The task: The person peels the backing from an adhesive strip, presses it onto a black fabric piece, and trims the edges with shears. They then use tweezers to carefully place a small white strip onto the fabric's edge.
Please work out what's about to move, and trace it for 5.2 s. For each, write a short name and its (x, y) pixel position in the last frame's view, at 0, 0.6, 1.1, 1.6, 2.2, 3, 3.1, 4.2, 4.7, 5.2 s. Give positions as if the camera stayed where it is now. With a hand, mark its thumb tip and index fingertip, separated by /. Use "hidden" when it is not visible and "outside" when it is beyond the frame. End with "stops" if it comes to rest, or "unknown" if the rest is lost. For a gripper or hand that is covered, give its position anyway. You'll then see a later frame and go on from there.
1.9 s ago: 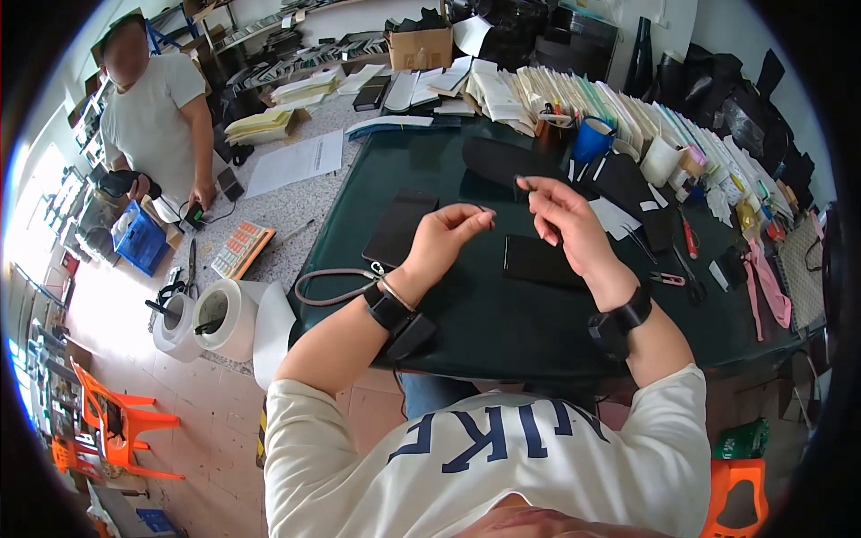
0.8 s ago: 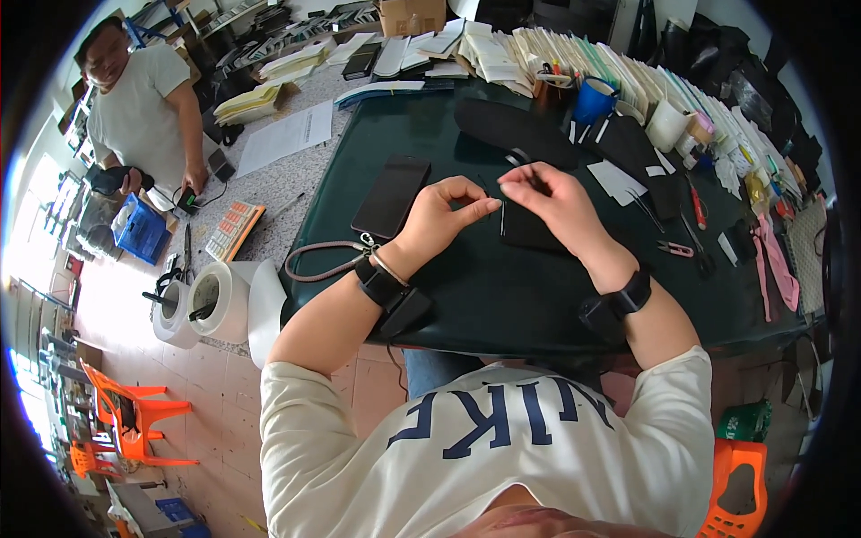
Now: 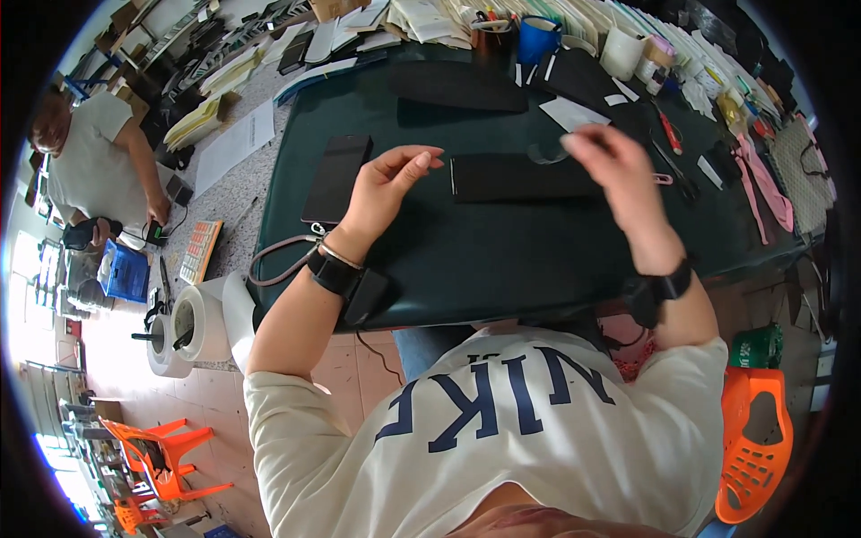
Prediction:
black curved-tip tweezers: (562, 151) hidden hidden hidden (685, 354) (527, 129) (518, 127) (508, 171) (513, 158) (507, 164)
black rectangular fabric piece: (527, 178) (527, 178) (527, 178) (527, 178) (510, 180) (537, 209) (534, 209) (521, 209) (519, 202) (519, 202)
left hand: (426, 162)/(435, 154) (405, 183)/(410, 164) (398, 176)/(404, 152) (395, 171)/(399, 147) (426, 214)/(427, 146) (468, 246)/(479, 186) (468, 246)/(478, 186) (457, 296)/(472, 231) (460, 294)/(471, 215) (463, 289)/(470, 216)
right hand: (576, 137)/(570, 135) (692, 371)/(690, 369) (631, 341)/(632, 352) (630, 348)/(631, 349) (687, 349)/(683, 346) (519, 139)/(507, 150) (509, 139)/(498, 151) (489, 190)/(482, 186) (498, 180)/(487, 163) (492, 184)/(493, 171)

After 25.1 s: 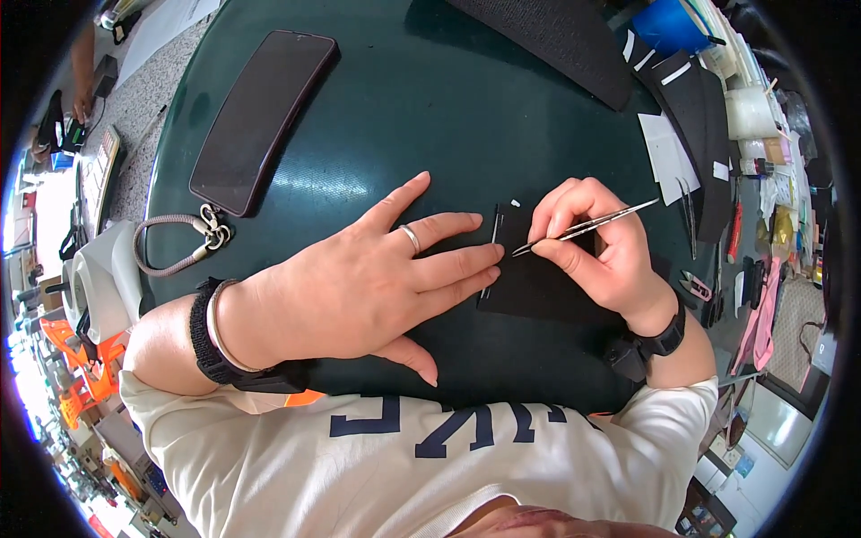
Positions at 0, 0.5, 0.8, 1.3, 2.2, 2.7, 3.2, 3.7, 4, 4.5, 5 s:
black curved-tip tweezers: (585, 226) (587, 281) (577, 280) (570, 270) (567, 214) (564, 236) (571, 239) (568, 234) (569, 233) (564, 230) (566, 227)
left hand: (416, 377)/(483, 272) (489, 281)/(497, 244) (504, 250)/(495, 233) (502, 240)/(500, 225) (446, 330)/(451, 316) (440, 332)/(447, 314) (450, 335)/(459, 315) (476, 328)/(472, 304) (473, 324)/(481, 299) (469, 326)/(477, 300) (449, 343)/(457, 324)
right hand: (531, 253)/(558, 238) (529, 273)/(552, 270) (526, 266)/(528, 268) (525, 259)/(532, 252) (525, 247)/(531, 226) (519, 264)/(535, 242) (522, 256)/(540, 244) (526, 255)/(547, 235) stops

